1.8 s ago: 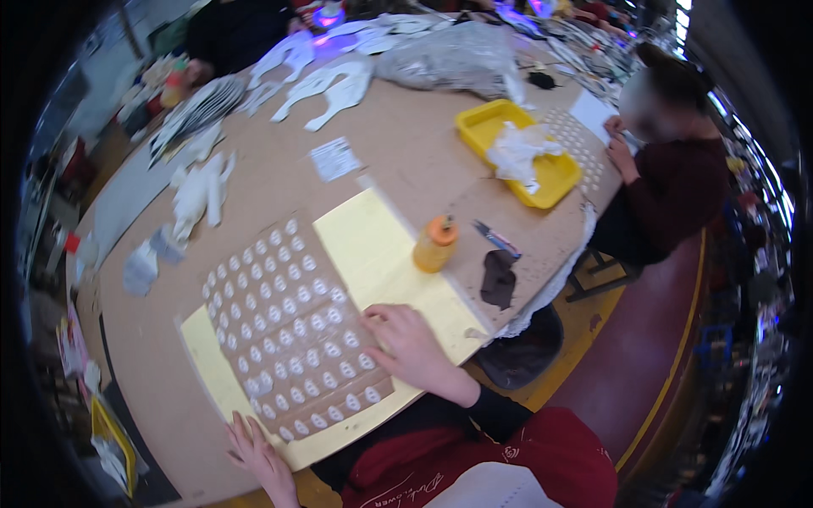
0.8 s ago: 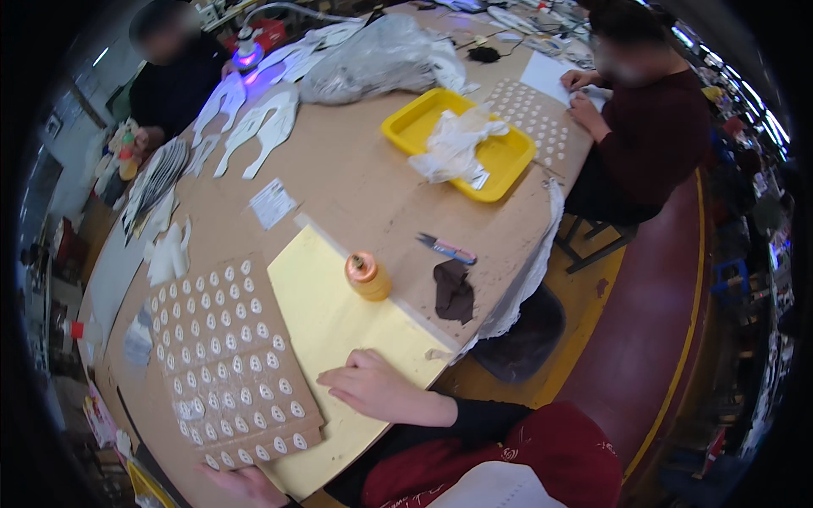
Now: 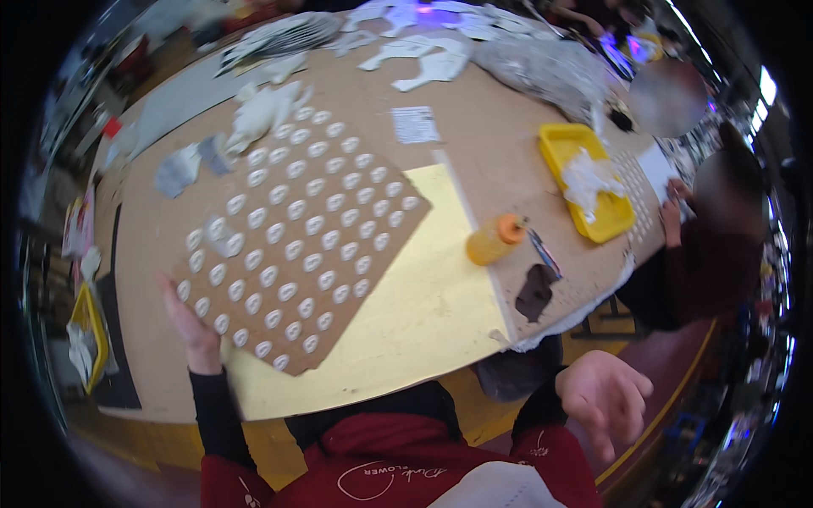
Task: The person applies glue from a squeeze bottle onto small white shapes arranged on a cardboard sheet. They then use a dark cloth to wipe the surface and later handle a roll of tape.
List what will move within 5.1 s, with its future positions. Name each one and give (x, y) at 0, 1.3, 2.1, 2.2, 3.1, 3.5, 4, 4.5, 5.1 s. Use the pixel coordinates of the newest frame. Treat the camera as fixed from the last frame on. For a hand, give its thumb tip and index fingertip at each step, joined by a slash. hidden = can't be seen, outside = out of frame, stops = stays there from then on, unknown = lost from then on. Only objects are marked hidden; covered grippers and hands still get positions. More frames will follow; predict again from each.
cardboard sheet with white oval shapes: (297, 229) (230, 278) (240, 267) (232, 267) (239, 263) (230, 266) (219, 277) (214, 281) (236, 263)
left hand: (160, 278)/(185, 254) (152, 287)/(204, 253) (153, 285)/(199, 254) (149, 290)/(192, 256) (149, 285)/(195, 250) (144, 290)/(193, 249) (147, 284)/(195, 248) (144, 284)/(194, 246) (142, 282)/(186, 241)
right hand: (590, 409)/(615, 442) (198, 268)/(167, 234) (216, 210)/(201, 190) (212, 228)/(194, 218) outside unknown

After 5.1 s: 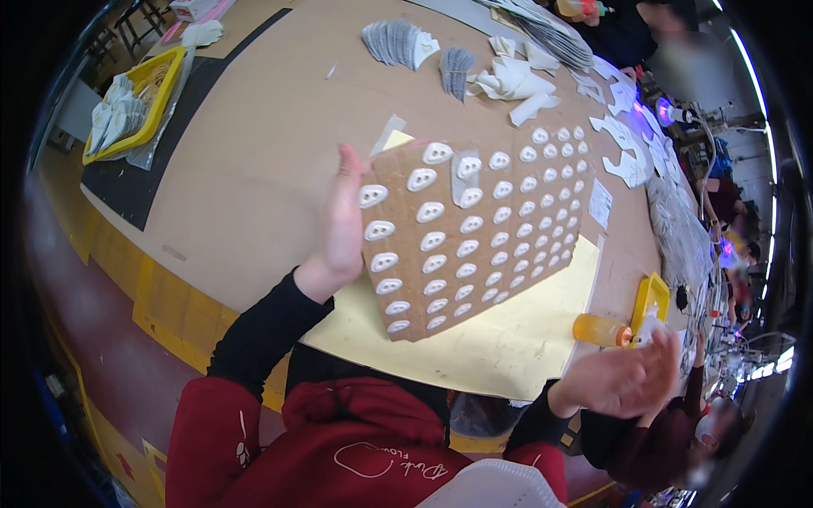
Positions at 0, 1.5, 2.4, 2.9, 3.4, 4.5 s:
cardboard sheet with white oval shapes: (485, 231) hidden (474, 213) (475, 213) (484, 205) (462, 174)
orange squeeze bottle of glue: (601, 331) (602, 371) (582, 385) (555, 386) (500, 312) (601, 335)
right hand: (637, 378)/(675, 364) (615, 384)/(644, 355) (559, 421)/(609, 363) (601, 395)/(568, 337) (569, 299)/(505, 236) (595, 319)/(619, 309)

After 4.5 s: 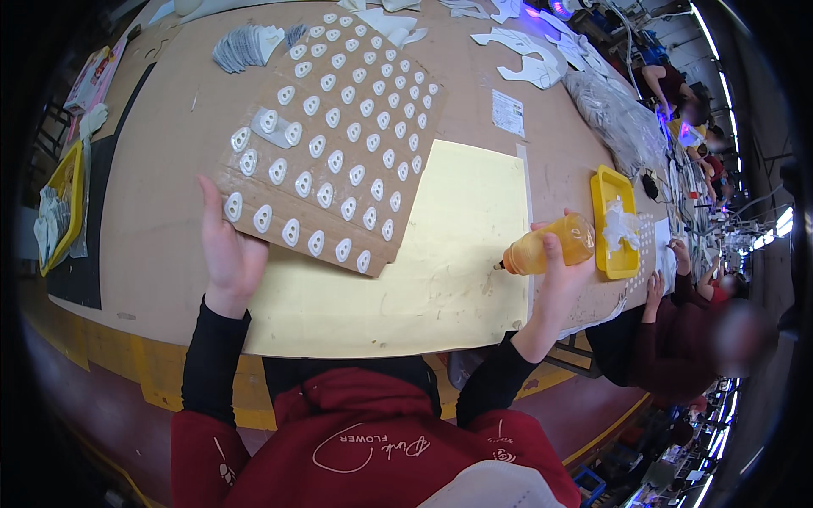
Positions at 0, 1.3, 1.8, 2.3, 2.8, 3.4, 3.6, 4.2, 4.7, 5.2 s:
cardboard sheet with white oval shapes: (337, 137) (351, 148) (353, 184) stops
orange squeeze bottle of glue: (551, 246) (545, 280) (531, 295) (502, 269) (526, 276) (506, 261) (505, 259) (506, 256) (507, 251) (513, 259)
left hand: (203, 180)/(247, 155) (325, 281)/(328, 240) (341, 319)/(338, 293) (341, 317)/(339, 297) (341, 322)/(336, 292) (342, 323)/(335, 295) (342, 323)/(337, 297) (343, 316)/(345, 304) stops
right hand: (539, 232)/(567, 213) (503, 284)/(570, 238) (552, 323)/(552, 259) (521, 263)/(511, 242) (568, 256)/(521, 257) (548, 238)/(502, 239) (546, 237)/(500, 236) (549, 235)/(504, 235) (547, 230)/(503, 230) (548, 237)/(511, 238)

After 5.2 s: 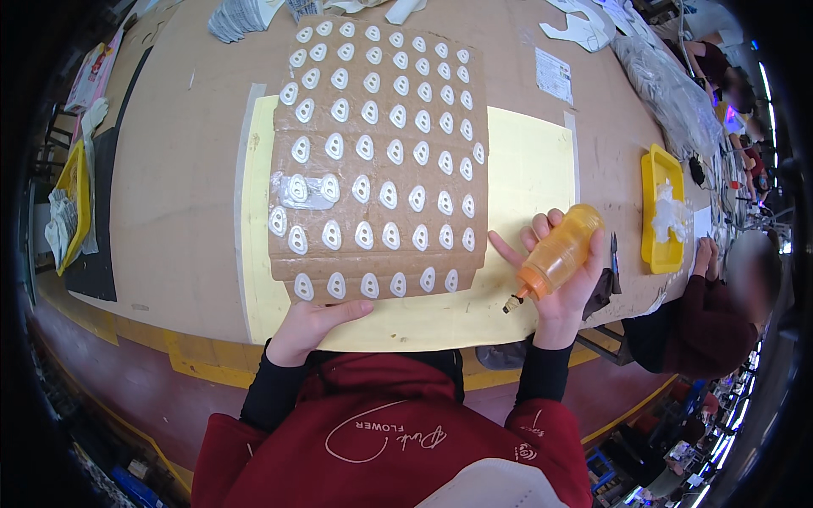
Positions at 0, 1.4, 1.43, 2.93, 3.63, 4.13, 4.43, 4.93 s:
cardboard sheet with white oval shapes: (380, 156) (382, 160) (380, 161) (393, 163) stops
orange squeeze bottle of glue: (560, 250) (641, 341) (627, 319) (556, 292) (585, 281) (588, 275) (589, 276) (588, 292)
left hand: (365, 304)/(367, 285) (366, 307)/(363, 279) (365, 306)/(363, 276) (369, 324)/(364, 280) stops
right hand: (601, 228)/(560, 225) (661, 358)/(676, 331) (655, 347)/(667, 312) (561, 306)/(579, 252) (552, 288)/(614, 246) (554, 281)/(617, 238) (556, 283)/(618, 240) (549, 314)/(620, 249)

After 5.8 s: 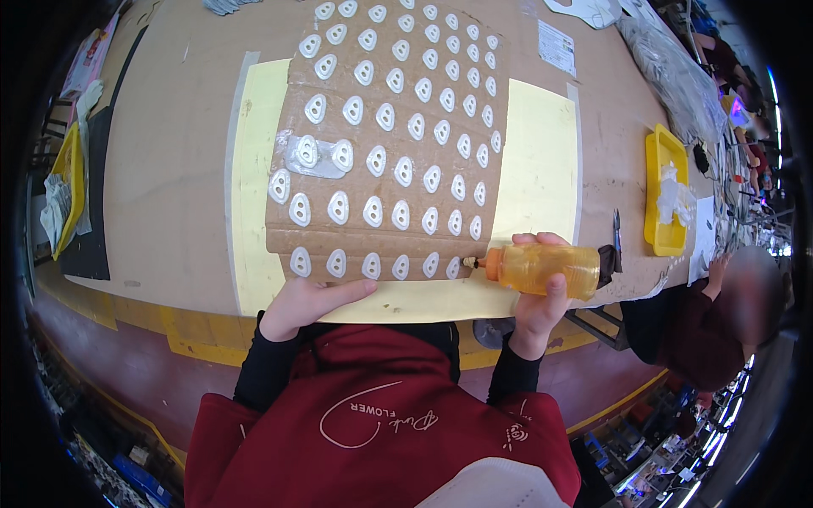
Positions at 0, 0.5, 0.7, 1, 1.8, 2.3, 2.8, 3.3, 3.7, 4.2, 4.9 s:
orange squeeze bottle of glue: (542, 271) (542, 268) (543, 267) (542, 267) (540, 277) (529, 303) (522, 309) (521, 319) (513, 323) (517, 329) (502, 331)
right hand: (558, 278)/(543, 233) (559, 273)/(542, 231) (559, 271)/(541, 230) (558, 271)/(542, 230) (545, 286)/(541, 240) (517, 326)/(531, 264) (513, 337)/(522, 274) (506, 355)/(526, 285) (482, 347)/(515, 289) (489, 343)/(518, 294) (456, 345)/(502, 299)

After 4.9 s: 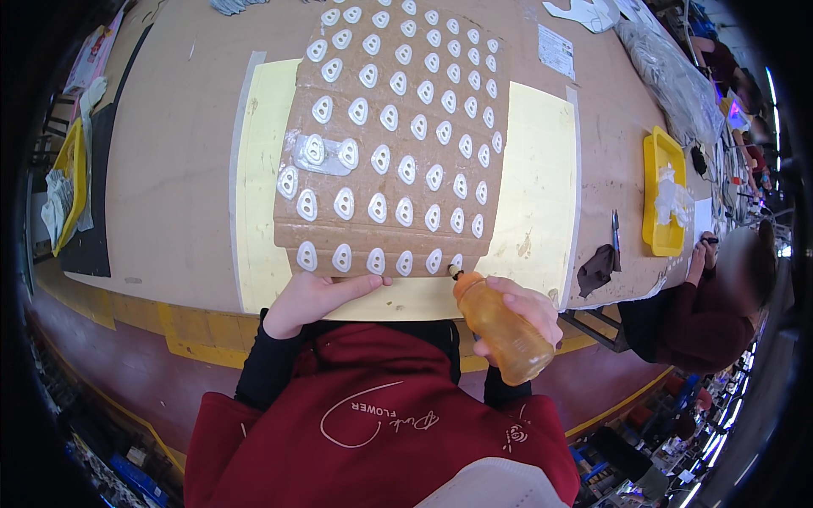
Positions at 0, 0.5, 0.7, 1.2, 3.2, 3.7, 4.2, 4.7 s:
orange squeeze bottle of glue: (504, 328) (510, 317) (517, 306) (528, 296) (510, 310) (506, 317) (509, 308) (505, 316)
left hand: (374, 279)/(382, 273) (370, 286)/(375, 262) (371, 286)/(377, 264) (371, 286)/(376, 262) (374, 284)/(378, 261) (375, 285)/(380, 263) (378, 278)/(386, 269) (375, 282)/(379, 257)
right hand: (459, 342)/(504, 296) (467, 333)/(509, 284) (477, 318)/(519, 271) (503, 306)/(528, 259) (487, 338)/(508, 274) (475, 347)/(502, 277) (475, 333)/(509, 272) (467, 340)/(503, 281)

